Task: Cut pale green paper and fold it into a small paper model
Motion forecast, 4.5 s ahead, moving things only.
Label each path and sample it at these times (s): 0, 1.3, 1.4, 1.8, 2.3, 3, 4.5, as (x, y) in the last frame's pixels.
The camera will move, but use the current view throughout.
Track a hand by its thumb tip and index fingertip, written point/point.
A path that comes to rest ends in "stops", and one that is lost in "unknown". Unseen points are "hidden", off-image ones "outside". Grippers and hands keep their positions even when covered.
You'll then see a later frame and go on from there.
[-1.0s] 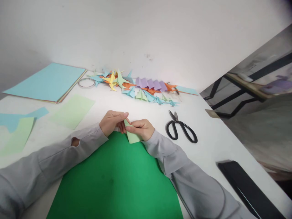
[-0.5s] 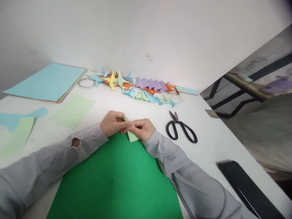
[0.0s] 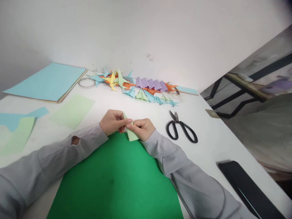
left hand: (136, 122)/(125, 125) (131, 113)/(127, 124) (133, 116)/(127, 124) (134, 121)/(126, 125) (135, 122)/(126, 124) (133, 119)/(127, 121) (134, 118)/(124, 124)
right hand: (124, 126)/(139, 134) (131, 118)/(130, 129) (131, 118)/(131, 129) (126, 126)/(134, 131) (125, 127)/(135, 132) (125, 124)/(130, 130) (129, 121)/(134, 130)

